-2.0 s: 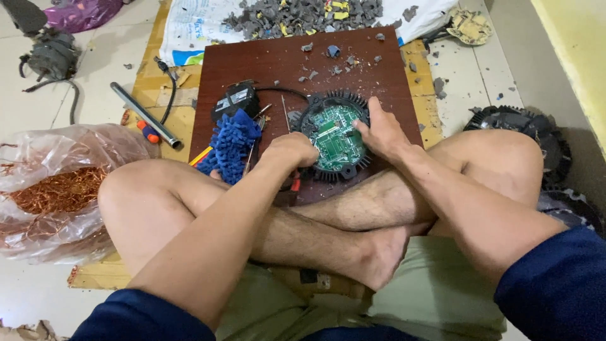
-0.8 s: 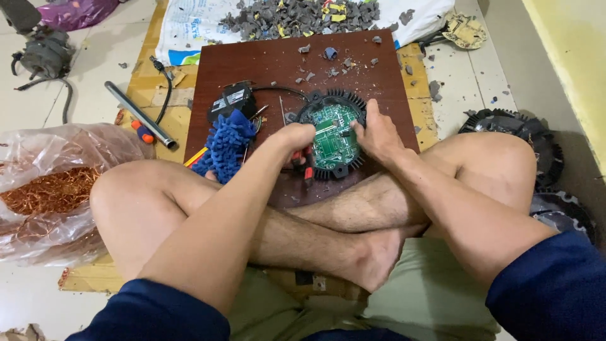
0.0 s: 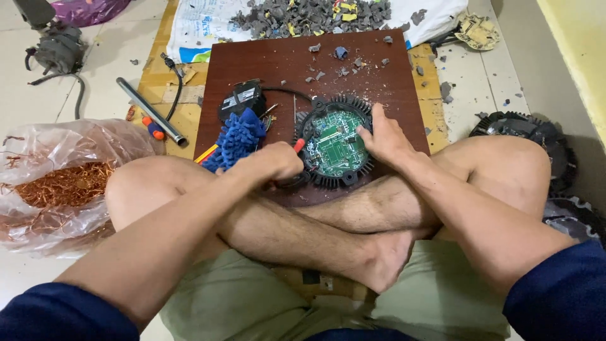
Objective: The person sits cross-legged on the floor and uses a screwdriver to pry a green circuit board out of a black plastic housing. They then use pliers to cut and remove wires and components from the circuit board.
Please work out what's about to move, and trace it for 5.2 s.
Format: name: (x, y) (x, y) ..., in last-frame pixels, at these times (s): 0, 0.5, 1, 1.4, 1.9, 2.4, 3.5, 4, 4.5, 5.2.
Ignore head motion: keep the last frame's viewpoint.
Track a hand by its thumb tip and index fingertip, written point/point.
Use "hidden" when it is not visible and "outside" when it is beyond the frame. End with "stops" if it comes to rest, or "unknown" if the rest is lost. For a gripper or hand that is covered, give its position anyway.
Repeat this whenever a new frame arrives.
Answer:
red and black pliers: (301, 146) (301, 142) (303, 152) (297, 148) (301, 166) (308, 172) (307, 166) (296, 158) (288, 160) (313, 137)
left hand: (297, 170)/(288, 167) (296, 158)/(286, 171) (295, 172)/(289, 173) (280, 152)/(273, 150) (285, 168)/(281, 157) (293, 177)/(289, 180) (305, 176)/(290, 180) (308, 164)/(294, 175) (292, 160)/(288, 160) (297, 149)/(287, 158)
right hand: (356, 129)/(370, 117) (357, 128)/(369, 116) (352, 118)/(370, 121) (355, 126)/(367, 121) (354, 125)/(383, 113) (313, 137)/(325, 134) (326, 142)/(328, 140) (331, 144)/(326, 140) (331, 142)/(326, 138) (338, 141)/(332, 136)

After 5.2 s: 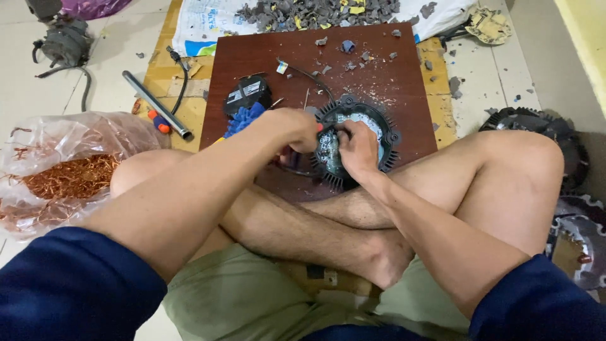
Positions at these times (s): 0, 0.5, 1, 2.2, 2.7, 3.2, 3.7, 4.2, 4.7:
red and black pliers: (317, 131) (318, 129) (306, 136) (292, 136) (285, 142) (289, 117) (290, 151) (287, 151) (295, 149)
left hand: (301, 143)/(290, 152) (306, 140)/(297, 142) (307, 145)/(302, 145) (278, 148)/(274, 135) (288, 161)/(283, 159) (299, 124)/(307, 129) (293, 161)/(288, 163) stops
right hand: (342, 134)/(336, 129) (341, 138)/(334, 131) (374, 111)/(370, 108) (346, 100)/(360, 100) (343, 102)/(356, 96) (344, 106)/(358, 100) (327, 126)/(332, 122) (322, 139)/(323, 137) (325, 140)/(326, 143)

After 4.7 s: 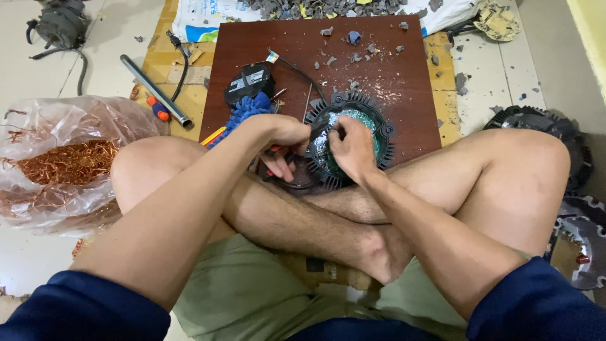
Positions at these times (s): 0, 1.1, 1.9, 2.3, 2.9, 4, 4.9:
red and black pliers: (301, 142) (298, 140) (298, 142) (305, 145) (309, 160) (299, 142) (311, 146)
left hand: (295, 151)/(292, 153) (292, 147)/(280, 153) (283, 147)/(281, 150) (304, 150)/(297, 145) (312, 165)/(310, 170) (302, 146)/(298, 147) (315, 142)/(313, 151)
right hand: (332, 134)/(333, 137) (338, 133)/(328, 129) (338, 136)/(324, 129) (341, 134)/(328, 125) (344, 127)/(330, 126) (345, 128)/(330, 124) (351, 128)/(338, 123)

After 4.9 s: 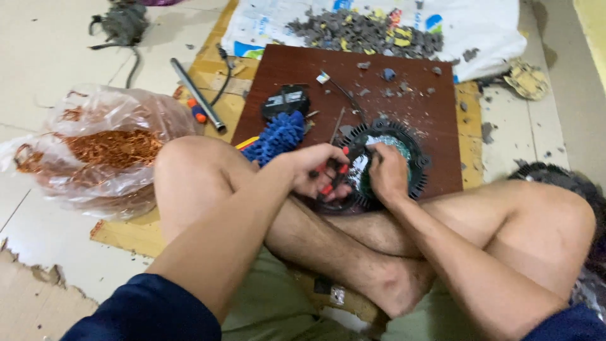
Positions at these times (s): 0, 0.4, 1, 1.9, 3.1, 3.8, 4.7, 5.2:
green circuit board: (375, 167) (375, 167) (375, 167) (375, 167) (375, 167) (385, 159) (410, 144) (412, 143)
black finned round housing: (382, 166) (382, 166) (382, 166) (382, 166) (382, 166) (384, 158) (410, 142) (413, 142)
red and black pliers: (341, 166) (323, 180) (334, 166) (323, 167) (341, 158) (312, 149) (326, 163) (348, 161)
long blue-handled screwdriver: (336, 130) (336, 130) (336, 130) (336, 130) (336, 130) (336, 130) (336, 130) (335, 155)
left hand: (345, 162)/(342, 171) (347, 178)/(337, 181) (338, 181)/(331, 180) (329, 183)/(322, 187) (309, 168)/(309, 153) (296, 156)/(290, 154) (324, 169)/(308, 152) (316, 174)/(309, 178)
right hand: (378, 156)/(367, 148) (412, 135)/(436, 128) (409, 126)/(417, 140) (407, 127)/(416, 142) (397, 132)/(406, 145) (408, 138)/(432, 147) (438, 146)/(461, 150) (439, 137)/(455, 139)

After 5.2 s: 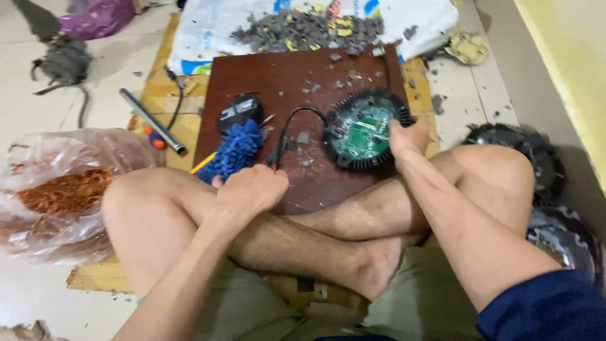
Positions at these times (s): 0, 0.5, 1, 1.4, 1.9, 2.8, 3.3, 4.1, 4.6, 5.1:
green circuit board: (365, 131) (355, 144) (347, 154) (347, 154) (347, 154) (346, 149) (344, 146) (389, 96) (320, 143) (313, 136)
black finned round housing: (366, 130) (355, 142) (347, 152) (347, 152) (347, 152) (347, 152) (344, 146) (339, 149) (345, 160) (345, 160)
long blue-handled screwdriver: (279, 159) (310, 134) (312, 143) (303, 140) (288, 148) (275, 148) (271, 140) stops
left hand: (268, 180)/(266, 184) (297, 148)/(286, 148) (292, 149)/(293, 154) (286, 147)/(287, 152) (276, 144)/(277, 145) (266, 152)/(253, 154) (315, 166)/(302, 152) (303, 149)/(293, 144) (312, 162)/(308, 164) (303, 149)/(297, 151)
right hand: (392, 120)/(408, 120) (383, 128)/(389, 112) (374, 135)/(376, 119) (372, 136)/(374, 119) (372, 135)/(373, 118) (311, 160)/(319, 185) (318, 165)/(326, 175) (373, 109)/(369, 123) (300, 176)/(307, 196) (373, 114)/(376, 114)

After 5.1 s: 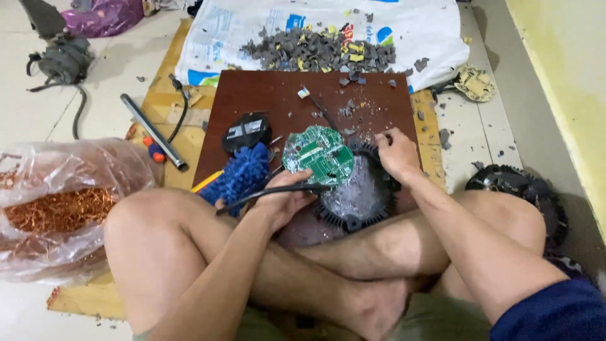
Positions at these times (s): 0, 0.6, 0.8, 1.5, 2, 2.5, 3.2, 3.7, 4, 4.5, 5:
green circuit board: (318, 156) (322, 155) (320, 154) (321, 157) (313, 161) (319, 161) (358, 153) (384, 142) (384, 139) (359, 168) (332, 183)
black finned round housing: (355, 188) (355, 188) (355, 188) (355, 188) (355, 188) (355, 188) (355, 188) (348, 185) (361, 152) (403, 140) (403, 140)
left hand: (311, 171)/(303, 172) (312, 165)/(300, 172) (311, 166)/(299, 171) (314, 173)/(307, 168) (306, 173)/(298, 174) (311, 182)/(297, 173) (312, 183)/(312, 176) (330, 200)/(314, 199) (351, 180)/(343, 175) (286, 178)/(281, 167) (254, 172)/(246, 177)
right hand: (380, 137)/(382, 136) (359, 132)/(347, 122) (366, 131)/(365, 132) (410, 158)/(410, 146) (478, 131)/(474, 134) (512, 119)/(510, 116) (377, 161)/(377, 151) (404, 154)/(398, 149) (400, 152)/(389, 151) (368, 178)/(371, 163) (337, 206)/(336, 174)

